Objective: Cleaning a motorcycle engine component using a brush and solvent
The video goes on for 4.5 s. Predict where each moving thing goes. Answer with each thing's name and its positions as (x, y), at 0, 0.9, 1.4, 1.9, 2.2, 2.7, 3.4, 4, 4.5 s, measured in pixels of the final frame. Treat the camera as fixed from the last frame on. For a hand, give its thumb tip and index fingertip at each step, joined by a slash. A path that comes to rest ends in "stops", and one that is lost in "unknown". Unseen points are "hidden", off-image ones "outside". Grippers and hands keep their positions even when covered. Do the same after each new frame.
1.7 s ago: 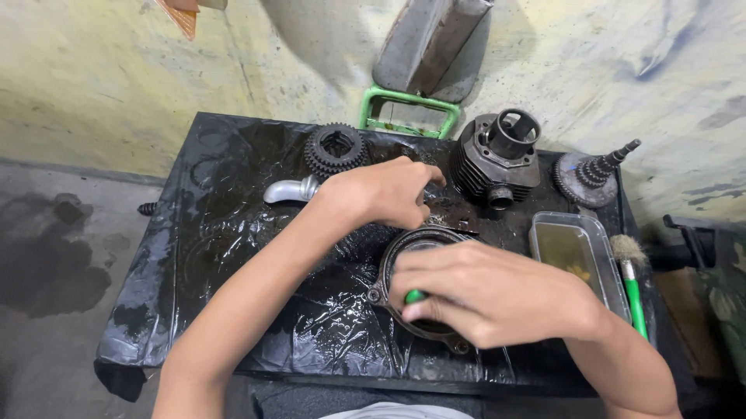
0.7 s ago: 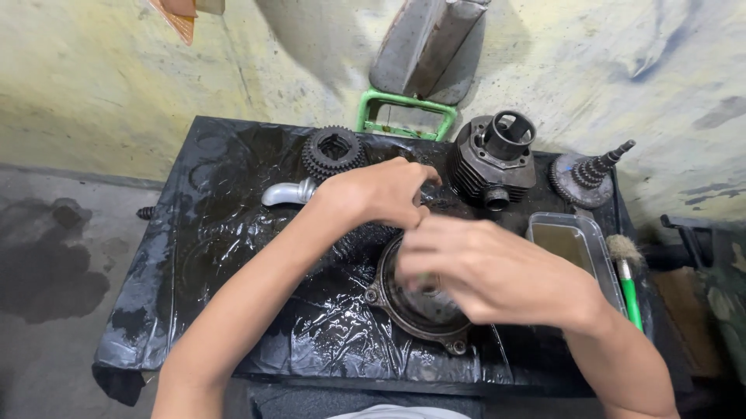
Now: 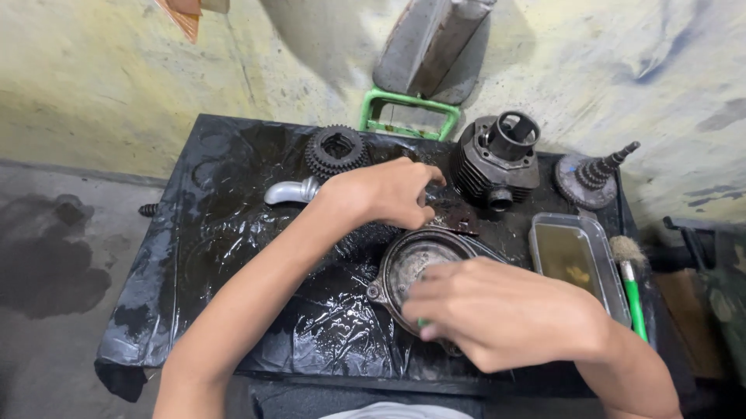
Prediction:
green-handled flat paintbrush: (422, 321) (434, 275) (441, 268) (432, 291) (425, 308) (442, 277) (573, 215) (450, 246) (412, 241)
left hand: (426, 212)/(444, 178) (416, 210)/(446, 182) (414, 209)/(447, 182) (420, 211)/(446, 180) (407, 210)/(447, 182) (404, 210)/(446, 181) (403, 207)/(443, 182) (407, 209)/(443, 182) (417, 230)/(441, 185)
right hand: (424, 333)/(441, 335) (449, 283)/(444, 289) (449, 274)/(450, 282) (410, 259)/(417, 256) (413, 322)/(423, 325) (448, 289)/(463, 300) (568, 206)/(564, 202) (447, 254)/(446, 260) (410, 245)/(411, 249)

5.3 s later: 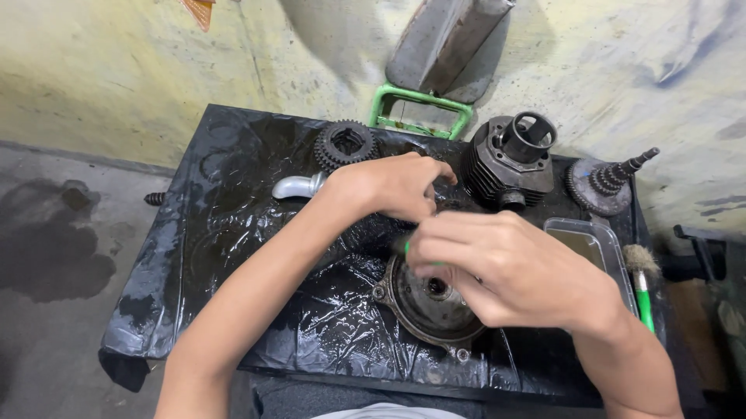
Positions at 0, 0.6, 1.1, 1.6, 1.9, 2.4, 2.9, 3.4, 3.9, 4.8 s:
green-handled flat paintbrush: (409, 248) (433, 237) (416, 273) (399, 289) (399, 295) (398, 284) (423, 324) (446, 325) (491, 332) (479, 411)
round metal engine cover: (438, 286) (441, 286) (441, 286) (441, 287) (441, 286) (441, 286) (441, 285) (440, 284) (443, 283) (431, 371)
left hand: (423, 208)/(454, 183) (442, 225)/(453, 191) (424, 207)/(456, 184) (419, 206)/(455, 185) (418, 206)/(455, 183) (420, 206)/(456, 184) (418, 206)/(456, 184) (423, 210)/(458, 186) (426, 209)/(459, 182) (418, 297)/(446, 273)
right hand: (437, 262)/(428, 277) (428, 234)/(430, 233) (421, 276)/(418, 280) (416, 310)/(418, 316) (432, 303)/(426, 336) (435, 296)/(423, 318) (443, 335)/(442, 345) (463, 333)/(472, 350) (483, 345)/(491, 355) (463, 418)/outside

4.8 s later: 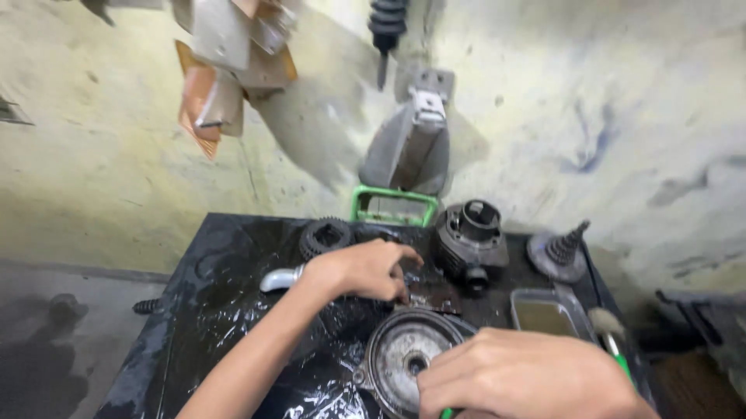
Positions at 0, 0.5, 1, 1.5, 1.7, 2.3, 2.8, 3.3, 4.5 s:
green-handled flat paintbrush: (446, 413) (444, 347) (457, 335) (453, 324) (451, 298) (496, 222) (505, 221) (501, 211) (414, 244)
round metal engine cover: (417, 363) (411, 267) (413, 272) stops
left hand: (393, 292)/(421, 262) (367, 193)/(409, 161) (376, 198)/(413, 170) (372, 202)/(412, 170) (376, 199)/(412, 169) (381, 203)/(411, 175) (382, 201)/(405, 169) (384, 203)/(406, 171) (381, 207)/(400, 170)
right hand: outside (438, 362)/(453, 357) (464, 342)/(467, 355) (456, 335)/(477, 342) (451, 307)/(473, 317) (483, 203)/(487, 208) (494, 174)/(486, 187) (503, 149)/(490, 154) (430, 244)/(419, 243)

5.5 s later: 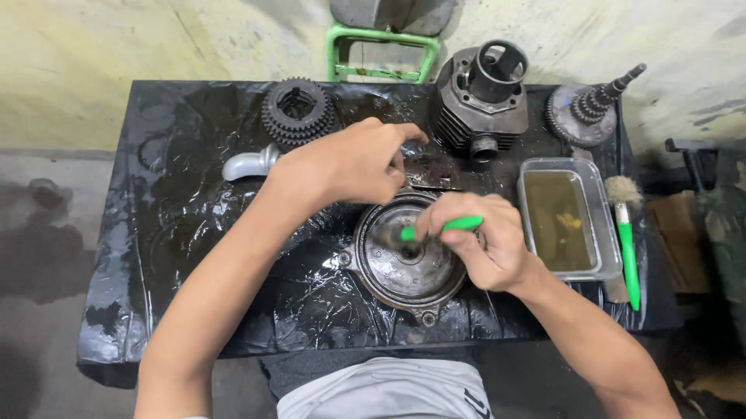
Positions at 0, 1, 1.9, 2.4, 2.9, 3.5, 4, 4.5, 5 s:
green-handled flat paintbrush: (424, 230) (423, 230) (411, 257) (412, 233) (411, 258) (425, 278) (399, 258) (438, 256) (419, 247)
right hand: (444, 237)/(425, 234) (432, 245)/(421, 236) (438, 256)/(419, 259) (430, 248)/(417, 241) (435, 250)/(419, 260) (437, 271)/(424, 285) (416, 287)/(401, 270) (442, 273)/(432, 269) (433, 256)/(425, 253)

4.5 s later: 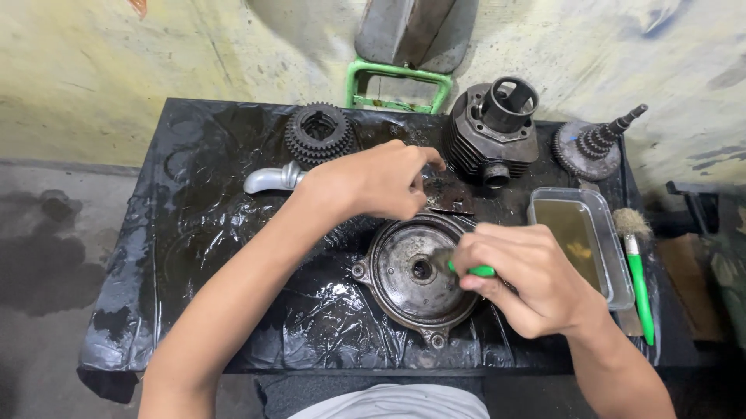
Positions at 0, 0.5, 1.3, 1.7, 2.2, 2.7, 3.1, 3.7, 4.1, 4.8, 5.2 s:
green-handled flat paintbrush: (460, 267) (442, 256) (429, 260) (434, 252) (438, 248) (435, 256) (448, 236) (440, 263) (445, 267) (431, 265) (458, 241)
left hand: (418, 196)/(440, 160) (420, 194)/(442, 161) (416, 194)/(439, 166) (398, 219)/(404, 207) (403, 200)/(413, 194) (410, 140)/(387, 151) (394, 89)/(371, 175) (384, 109)/(378, 140) (385, 127)/(406, 114) (391, 138)/(402, 118) (390, 143)/(399, 124)
right hand: (465, 282)/(453, 281) (457, 265)/(447, 263) (441, 279)/(429, 270) (458, 265)/(441, 256) (451, 266)/(442, 255) (451, 273)/(441, 264) (465, 242)/(456, 236) (462, 261)/(457, 275) (468, 257)/(463, 273) (465, 265)/(448, 270) (474, 236)/(468, 243)

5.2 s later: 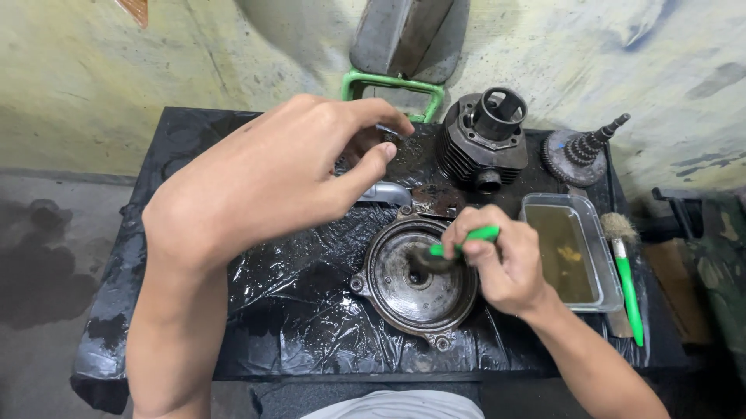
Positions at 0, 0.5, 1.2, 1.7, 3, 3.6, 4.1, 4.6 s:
green-handled flat paintbrush: (453, 244) (466, 240) (451, 277) (441, 235) (459, 229) (452, 232) (450, 247) (428, 249)
right hand: (469, 239)/(463, 246) (476, 221)/(466, 230) (455, 247)/(450, 270) (457, 241)/(444, 237) (476, 230)/(460, 228) (469, 222)/(461, 227) (482, 215)/(470, 224) (460, 219)/(448, 221)

